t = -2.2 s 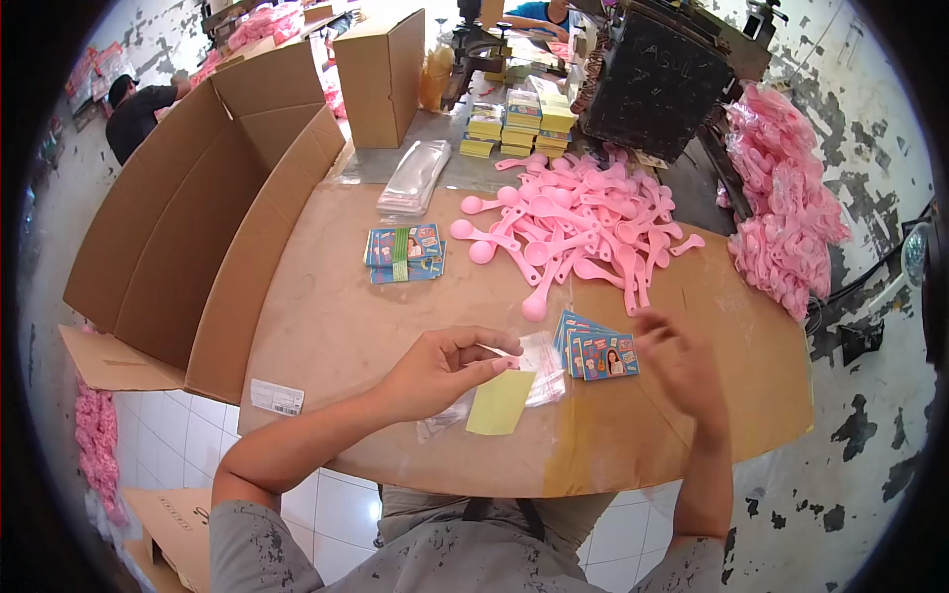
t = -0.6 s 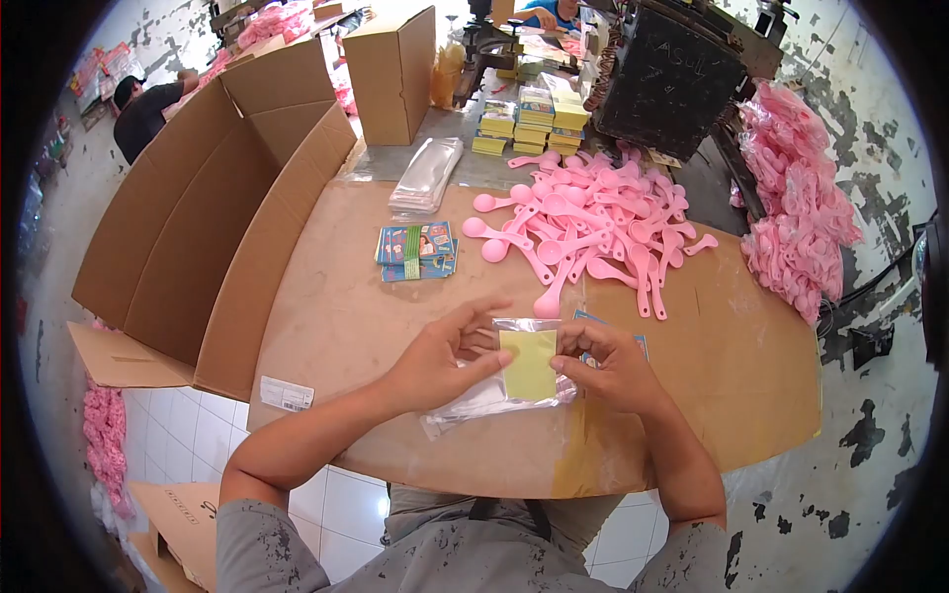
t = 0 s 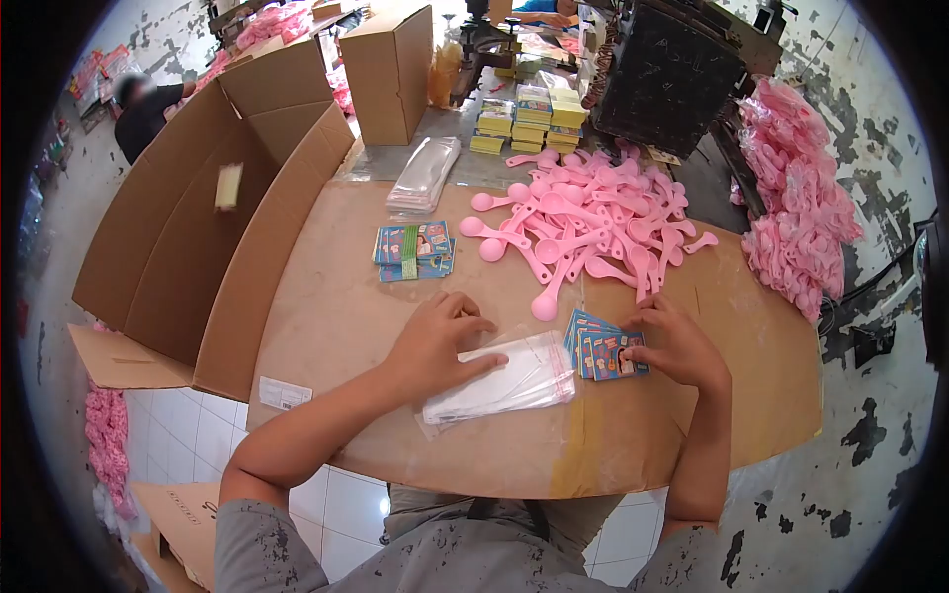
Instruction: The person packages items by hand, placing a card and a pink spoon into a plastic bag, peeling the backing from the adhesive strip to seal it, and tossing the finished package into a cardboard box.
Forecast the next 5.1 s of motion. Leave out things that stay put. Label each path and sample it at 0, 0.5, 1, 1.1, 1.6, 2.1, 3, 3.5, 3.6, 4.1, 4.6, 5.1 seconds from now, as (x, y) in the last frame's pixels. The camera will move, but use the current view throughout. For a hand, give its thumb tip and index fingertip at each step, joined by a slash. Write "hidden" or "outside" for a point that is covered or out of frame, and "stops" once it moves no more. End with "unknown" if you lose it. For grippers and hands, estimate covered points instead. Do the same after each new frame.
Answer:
blue picture card with yellow back: (620, 354) (594, 341) (573, 330) (566, 338) (552, 360) (502, 385) (490, 380) (468, 430) (457, 434) (468, 438) (479, 442) (468, 427)
clear plastic bag: (501, 375) (512, 359) (494, 372) (493, 374) (503, 377) (509, 381) (492, 377) (491, 408) (482, 413) (484, 398) (480, 429) (477, 414)
pink plastic spoon: (642, 282) (642, 282) (642, 282) (642, 282) (642, 282) (642, 282) (562, 346) (481, 416) (472, 419) (520, 389) hidden hidden
left hand: (493, 351)/(488, 329) (487, 340)/(489, 329) (504, 355)/(509, 328) (506, 354)/(511, 324) (509, 362)/(517, 320) (510, 365)/(520, 326) (507, 356)/(518, 335) (510, 386)/(528, 374) (509, 387)/(529, 373) (510, 413)/(537, 371) (508, 397)/(517, 346) (505, 395)/(523, 359)
right hand: (633, 352)/(630, 323) (607, 338)/(608, 324) (592, 323)/(594, 307) (584, 333)/(584, 316) (570, 353)/(571, 337) (538, 377)/(533, 359) (583, 348)/(576, 337) (551, 375)/(522, 331) (539, 393)/(518, 365) (544, 366)/(545, 346) (524, 367)/(516, 342) (604, 339)/(607, 324)

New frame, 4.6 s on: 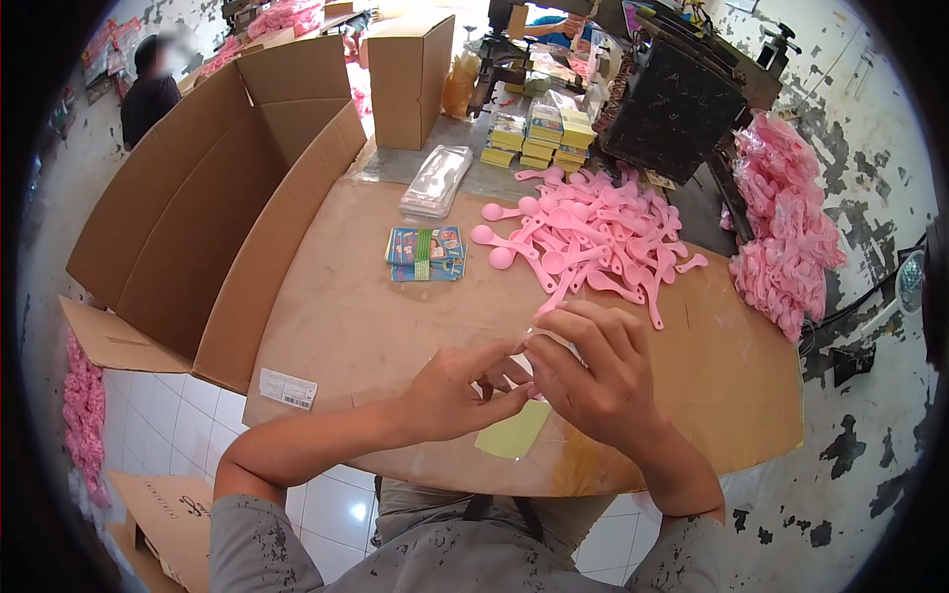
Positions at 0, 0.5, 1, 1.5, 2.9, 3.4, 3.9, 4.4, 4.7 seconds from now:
blue picture card with yellow back: (513, 428) (495, 418) (511, 414) (526, 404) (535, 381) (537, 371) (323, 118) hidden hidden
clear plastic bag: (517, 415) (505, 405) (516, 404) (529, 394) (535, 378) (537, 367) (323, 119) hidden hidden
left hand: (527, 392)/(537, 345) (521, 391)/(539, 359) (524, 377)/(533, 357) (523, 357)/(531, 348) (505, 356)/(515, 344) (517, 347)/(524, 326) (413, 232)/(416, 207) (510, 366)/(512, 350) (506, 353)/(511, 343)
right hand: (548, 363)/(544, 339) (614, 342)/(617, 329) (756, 343)/(764, 319) (563, 387)/(560, 350) (570, 359)/(560, 349) (556, 372)/(547, 349) (626, 336)/(627, 306) (635, 351)/(637, 336) (613, 365)/(610, 350)

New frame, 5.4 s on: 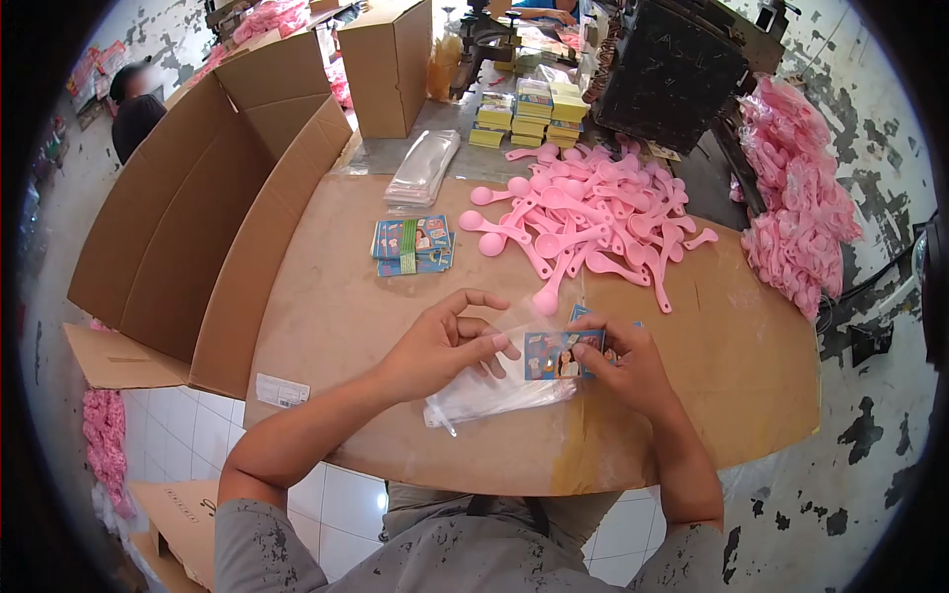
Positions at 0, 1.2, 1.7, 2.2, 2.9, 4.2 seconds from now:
blue picture card with yellow back: (562, 356) (564, 351) (511, 383) (490, 379) (485, 382) (477, 388)
clear plastic bag: (491, 363) (494, 385) (514, 379) (497, 375) (494, 377) (488, 382)
pink plastic spoon: (658, 282) (658, 282) (658, 282) (658, 275) (555, 327) (552, 323)
left hand: (502, 342)/(504, 309) (511, 368)/(519, 325) (514, 376)/(525, 333) (506, 358)/(516, 331) (504, 358)/(515, 334) (504, 359)/(515, 340)
right hand: (582, 349)/(576, 329) (580, 344)/(588, 309) (555, 366)/(549, 356) (669, 287)/(673, 276) (596, 323)/(588, 316) (599, 312)/(592, 304)

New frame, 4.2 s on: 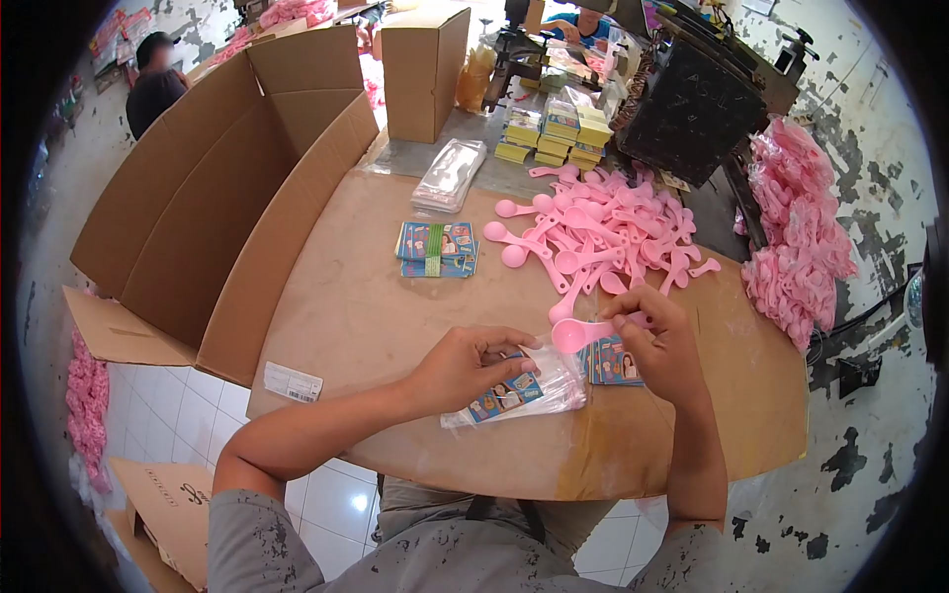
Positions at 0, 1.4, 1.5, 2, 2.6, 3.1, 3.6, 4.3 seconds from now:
blue picture card with yellow back: (504, 390) (491, 421) (510, 427) (535, 415) (504, 422) (518, 410) (528, 398) (540, 389)
clear plastic bag: (510, 385) (510, 408) (522, 414) (540, 399) (514, 408) (523, 400) (532, 388) (540, 383)
pink plastic spoon: (587, 332) (502, 409) (516, 413) hidden hidden hidden hidden hidden
left hand: (527, 365)/(536, 348) (536, 381)/(553, 372) (536, 383)/(554, 366) (536, 386)/(559, 345) (530, 390)/(544, 349) (526, 370)/(540, 342) (528, 354)/(536, 334) (524, 355)/(539, 342)
right hand: (620, 327)/(614, 318) (558, 387)/(544, 366) (559, 395)/(556, 385) (572, 349)/(573, 331) (567, 332)/(571, 319) (768, 330)/(770, 319) (575, 386)/(569, 348) (570, 359)/(561, 349)

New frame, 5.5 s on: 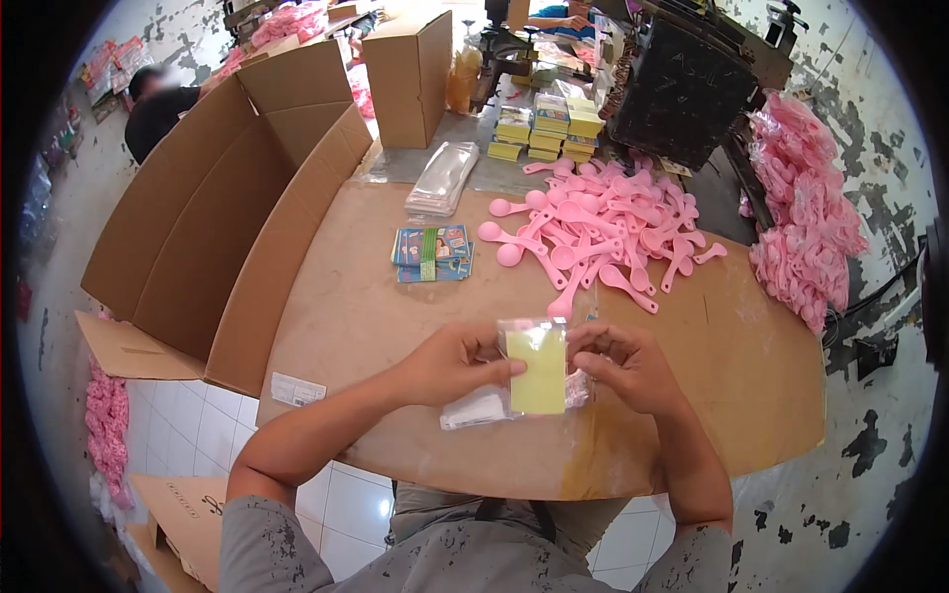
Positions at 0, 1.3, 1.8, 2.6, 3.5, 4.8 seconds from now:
blue picture card with yellow back: hidden (562, 384) (589, 340) (513, 384) (506, 380) hidden
clear plastic bag: hidden (506, 348) (513, 381) (517, 381) (511, 377) (523, 393)
pink plastic spoon: (623, 285) (623, 285) (623, 285) (624, 283) (587, 343) (548, 390)
left hand: (507, 359)/(519, 337) (498, 328)/(505, 310) (526, 361)/(528, 337) (524, 365)/(536, 339) (522, 361)/(532, 336) (532, 407)/(559, 357)
right hand: (574, 360)/(565, 343) (580, 369)/(569, 354) (601, 339)/(603, 310) (632, 306)/(633, 296) (620, 336)/(612, 325) (569, 368)/(568, 349)

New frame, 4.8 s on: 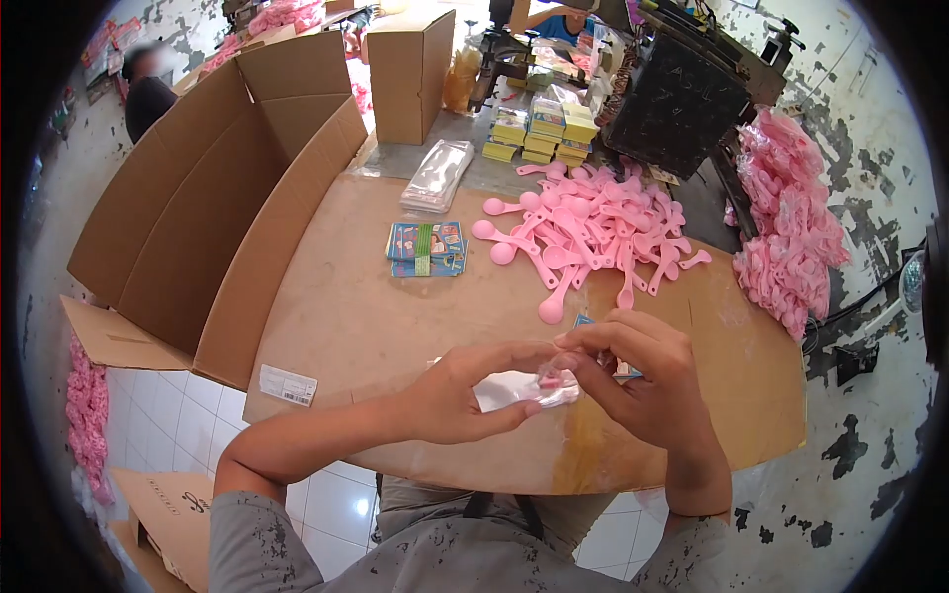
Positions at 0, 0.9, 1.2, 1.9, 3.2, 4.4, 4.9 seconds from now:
blue picture card with yellow back: hidden (528, 417) (526, 400) (550, 383) (544, 386) (311, 135) hidden
clear plastic bag: (526, 384) (532, 400) (528, 392) (550, 367) (544, 385) (311, 137) hidden
pink plastic spoon: (552, 381) hidden hidden hidden hidden (305, 138) hidden
left hand: (532, 398)/(561, 350) (534, 391)/(545, 336) (524, 368)/(541, 333) (536, 348)/(542, 338) (520, 353)/(526, 349) (468, 285)/(469, 256) (514, 369)/(516, 346)
right hand: (572, 360)/(572, 342) (624, 310)/(627, 310) (763, 329)/(762, 316) (561, 365)/(551, 343) (568, 366)/(558, 352) (615, 339)/(615, 307) (629, 345)/(631, 328)

